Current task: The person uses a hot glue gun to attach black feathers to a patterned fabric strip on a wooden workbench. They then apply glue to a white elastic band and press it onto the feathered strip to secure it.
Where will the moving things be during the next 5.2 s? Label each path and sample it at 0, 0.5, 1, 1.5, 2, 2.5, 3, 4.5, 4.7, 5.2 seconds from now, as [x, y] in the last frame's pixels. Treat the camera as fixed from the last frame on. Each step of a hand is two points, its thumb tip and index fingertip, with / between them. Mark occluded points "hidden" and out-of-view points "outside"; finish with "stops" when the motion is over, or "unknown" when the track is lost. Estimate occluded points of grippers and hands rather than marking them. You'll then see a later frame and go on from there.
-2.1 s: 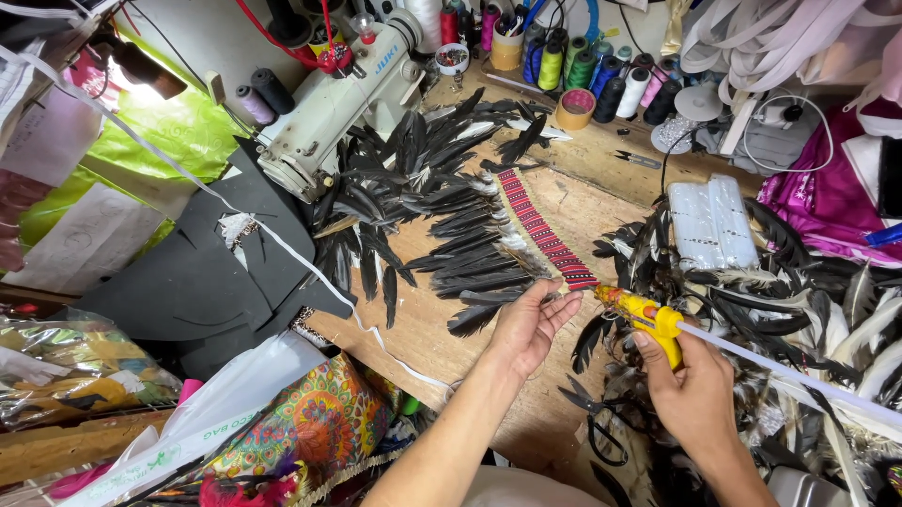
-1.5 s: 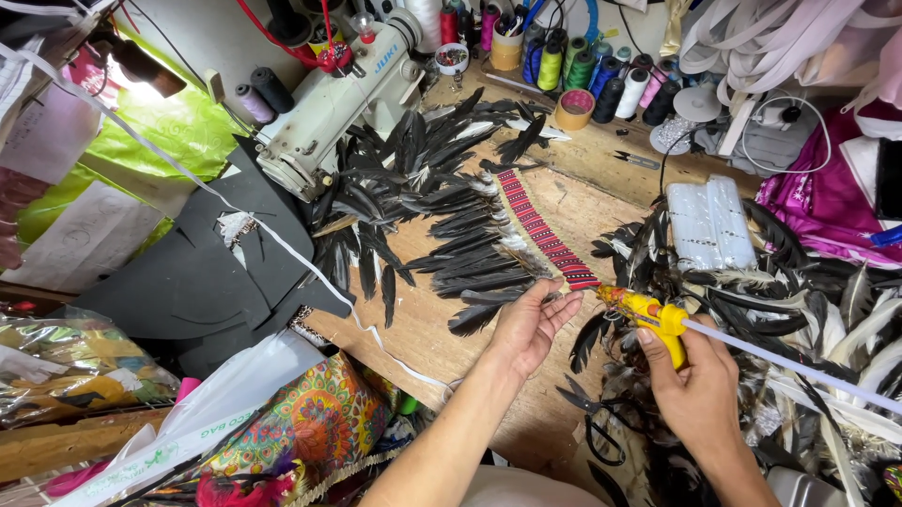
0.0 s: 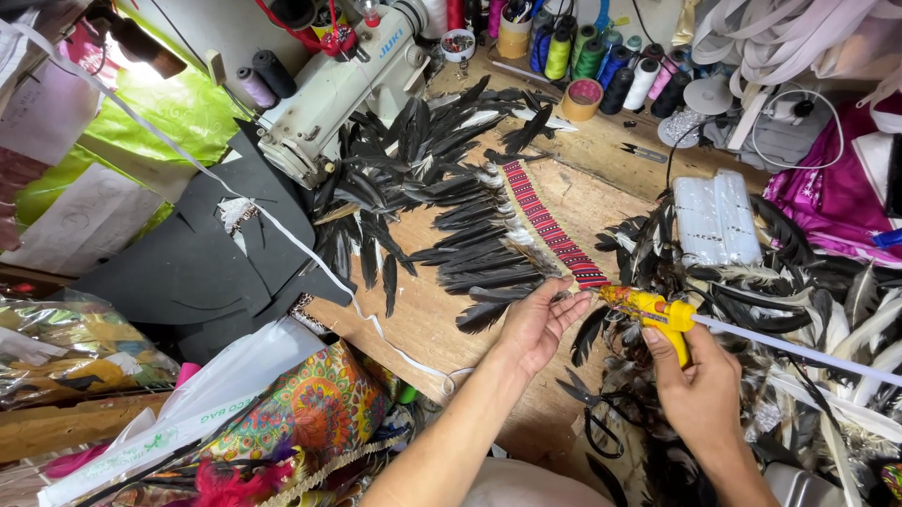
yellow hot glue gun: [660, 311] [665, 311] [663, 320] [673, 314] [677, 316] [655, 315] [579, 228] stops
red patterned strip with black feathers: [533, 231] [531, 232] [534, 230] [535, 228] [535, 228] [517, 225] [473, 226] [520, 212] stops
long white elastic band: [374, 318] [374, 318] [374, 318] [374, 318] [374, 318] [374, 318] [374, 318] [410, 266] [406, 269] [403, 268]
left hand: [568, 280]/[570, 280] [565, 281]/[569, 282] [566, 279]/[570, 279] [569, 277]/[572, 277] [573, 278]/[576, 276] [545, 280]/[549, 279] [476, 304]/[477, 313] [543, 273]/[540, 284] stops
right hand: [651, 340]/[656, 329] [653, 336]/[662, 325] [652, 344]/[661, 326] [660, 340]/[668, 340] [662, 341]/[672, 332] [651, 345]/[657, 330] [593, 235]/[590, 237] [579, 294]/[577, 292] [576, 292]/[574, 294] [572, 292]/[573, 300]

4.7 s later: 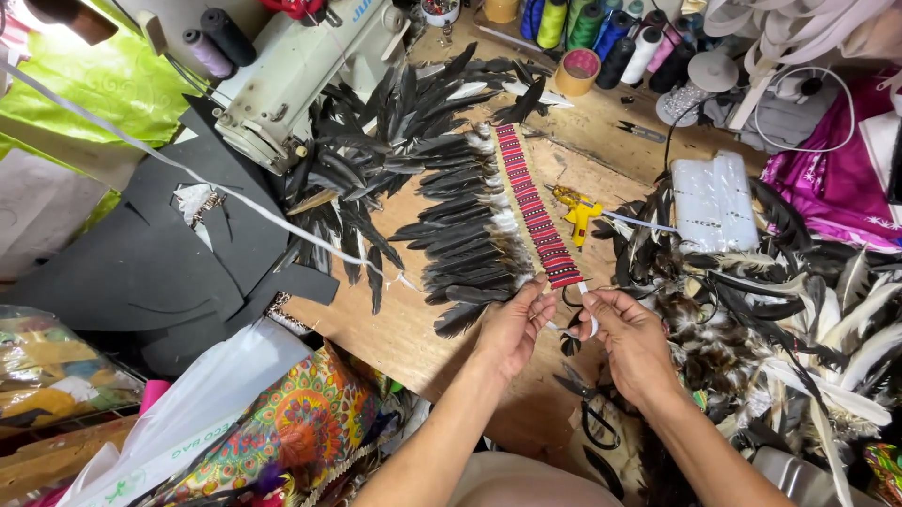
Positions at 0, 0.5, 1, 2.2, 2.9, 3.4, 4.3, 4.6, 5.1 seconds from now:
left hand: [549, 275]/[543, 286] [549, 277]/[544, 289] [548, 279]/[544, 291] [555, 286]/[551, 299] [564, 287]/[557, 302] [564, 290]/[557, 305] [554, 294]/[550, 308] stops
right hand: [586, 296]/[583, 297] [582, 296]/[582, 304] [583, 300]/[584, 308] [578, 305]/[583, 311] [584, 306]/[591, 312] [585, 305]/[591, 312] [580, 314]/[569, 320] [603, 315]/[603, 328] [582, 313]/[575, 315]

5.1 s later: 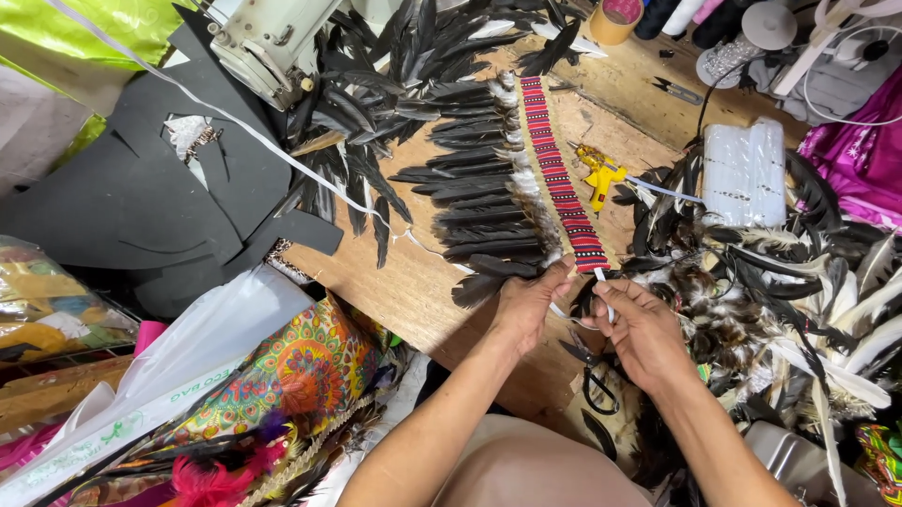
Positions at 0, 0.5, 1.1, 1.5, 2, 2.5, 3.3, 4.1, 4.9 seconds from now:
red patterned strip with black feathers: [541, 177] [542, 180] [542, 180] [543, 180] [546, 183] [522, 184] [526, 187] [531, 191] [530, 200]
long white elastic band: [407, 231] [408, 231] [407, 230] [406, 231] [408, 231] [407, 233] [416, 230] [426, 230] [427, 228]
left hand: [576, 264]/[566, 279] [585, 263]/[575, 276] [584, 263]/[575, 274] [579, 265]/[572, 278] [581, 271]/[573, 283] [542, 292]/[535, 313] [533, 299]/[530, 295] stops
right hand: [604, 283]/[595, 284] [605, 283]/[600, 282] [605, 278]/[599, 281] [596, 279]/[593, 285] [598, 282]/[592, 282] [545, 317]/[548, 313] [546, 329]/[546, 323] [553, 308]/[547, 307] [548, 313]/[546, 311]

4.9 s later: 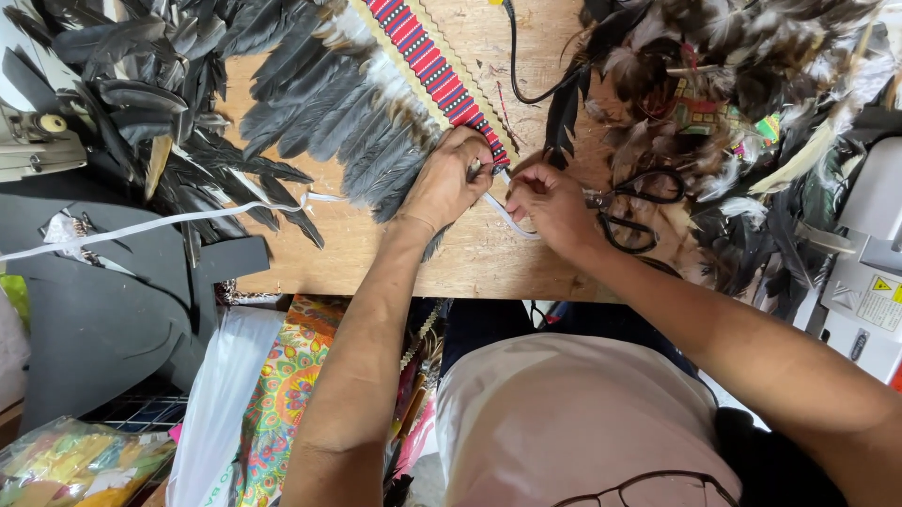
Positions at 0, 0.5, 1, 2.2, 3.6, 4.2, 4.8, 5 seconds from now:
right hand: [513, 188]/[510, 186] [510, 178]/[508, 177] [503, 169]/[503, 177] [502, 175]/[501, 179] [506, 177]/[506, 179] [505, 177]/[506, 178] [501, 165]/[504, 173] [500, 167]/[504, 174]

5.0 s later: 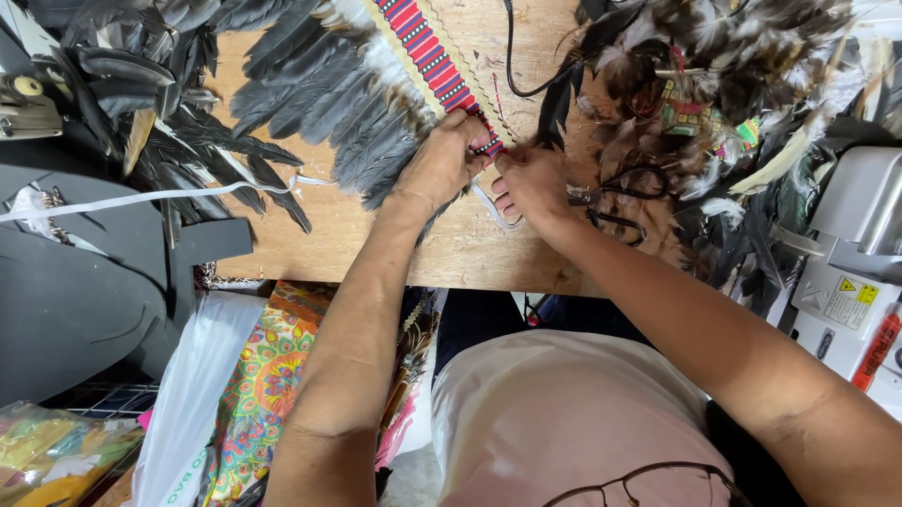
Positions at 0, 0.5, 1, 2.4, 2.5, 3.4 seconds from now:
red patterned strip with black feathers: [406, 49] [405, 43] [405, 38] [410, 54] [406, 48] [390, 38]
left hand: [486, 162]/[485, 142] [481, 157]/[484, 143] [488, 159]/[487, 141] [482, 133]/[487, 131] [471, 140]/[474, 134] [481, 201]/[475, 167]
right hand: [494, 156]/[497, 165] [496, 153]/[499, 168] [498, 153]/[499, 168] [512, 150]/[499, 171] [509, 158]/[497, 176] [524, 176]/[499, 158]

